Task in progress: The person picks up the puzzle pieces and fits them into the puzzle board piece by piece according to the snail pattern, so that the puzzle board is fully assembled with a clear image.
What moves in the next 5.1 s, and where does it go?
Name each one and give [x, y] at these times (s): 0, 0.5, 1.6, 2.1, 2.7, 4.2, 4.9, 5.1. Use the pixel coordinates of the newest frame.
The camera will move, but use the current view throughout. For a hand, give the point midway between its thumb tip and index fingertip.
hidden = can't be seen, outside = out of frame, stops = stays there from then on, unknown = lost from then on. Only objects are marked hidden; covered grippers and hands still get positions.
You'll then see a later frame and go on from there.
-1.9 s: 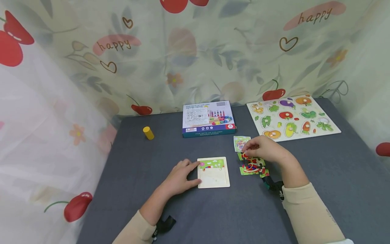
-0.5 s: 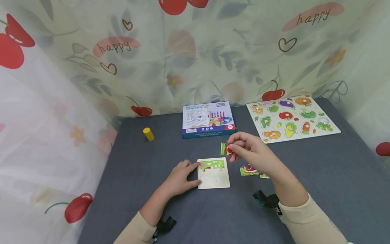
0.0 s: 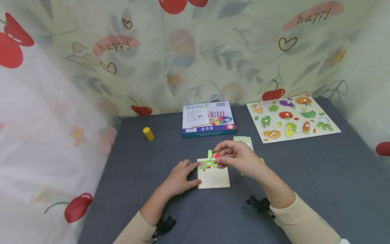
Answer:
green and red edge puzzle piece: [213, 156] [207, 163] [206, 171] stops
right hand: [215, 154] [208, 160] [204, 171] [204, 171] [203, 173] [202, 170] [207, 163] [211, 161]

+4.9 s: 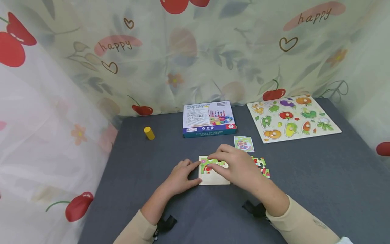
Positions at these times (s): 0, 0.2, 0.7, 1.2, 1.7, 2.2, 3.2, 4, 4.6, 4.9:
red snail-shell center puzzle piece: [255, 160] [255, 160] [255, 160] [255, 160] [255, 160] [255, 160] [253, 161] [247, 150] [247, 144] [244, 144]
right hand: [208, 162] [212, 160] [230, 151] [248, 142] [256, 142] [254, 152] [252, 161] [246, 151] [247, 143] [242, 143]

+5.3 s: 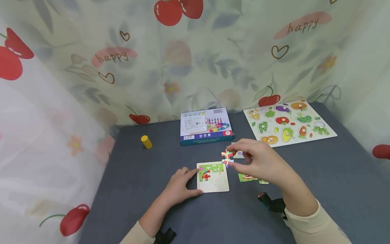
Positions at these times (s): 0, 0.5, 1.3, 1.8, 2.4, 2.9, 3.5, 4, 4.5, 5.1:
red snail-shell center puzzle piece: [228, 158] [216, 170] [212, 170] [213, 174] stops
right hand: [228, 157] [217, 168] [212, 169] [212, 172] [212, 174] [212, 174] [212, 173] [215, 164] [223, 157] [242, 145]

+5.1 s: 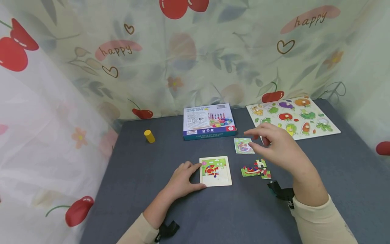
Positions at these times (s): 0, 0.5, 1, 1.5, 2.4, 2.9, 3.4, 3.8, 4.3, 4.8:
green puzzle piece with red tab: [261, 163] [261, 163] [261, 163] [261, 163] [260, 161] [261, 146] [258, 134] [255, 134] [245, 137] [233, 148]
right hand: [246, 140] [259, 140] [264, 146] [261, 159] [260, 159] [261, 142] [259, 131] [256, 131] [247, 137] [236, 147]

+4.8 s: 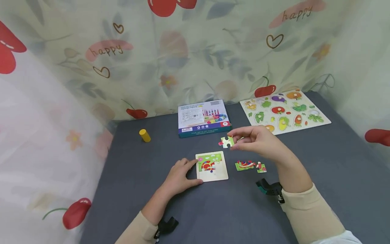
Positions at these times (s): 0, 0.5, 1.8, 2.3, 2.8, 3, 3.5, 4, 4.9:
green puzzle piece with red tab: [227, 142] [229, 149] [219, 163] stops
right hand: [230, 141] [229, 148] [220, 161] [220, 162] [216, 163] [216, 163] [214, 158] [228, 153] [238, 166]

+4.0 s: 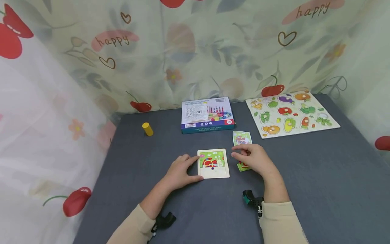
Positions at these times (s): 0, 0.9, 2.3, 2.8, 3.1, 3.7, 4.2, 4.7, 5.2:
green and red corner puzzle piece: [243, 167] [242, 167] [242, 155] [244, 144] [242, 138] [217, 148] [205, 160] [206, 168] [205, 171]
right hand: [230, 152] [240, 165] [239, 153] [240, 145] [237, 140] [215, 148] [202, 159] [204, 167] [204, 170]

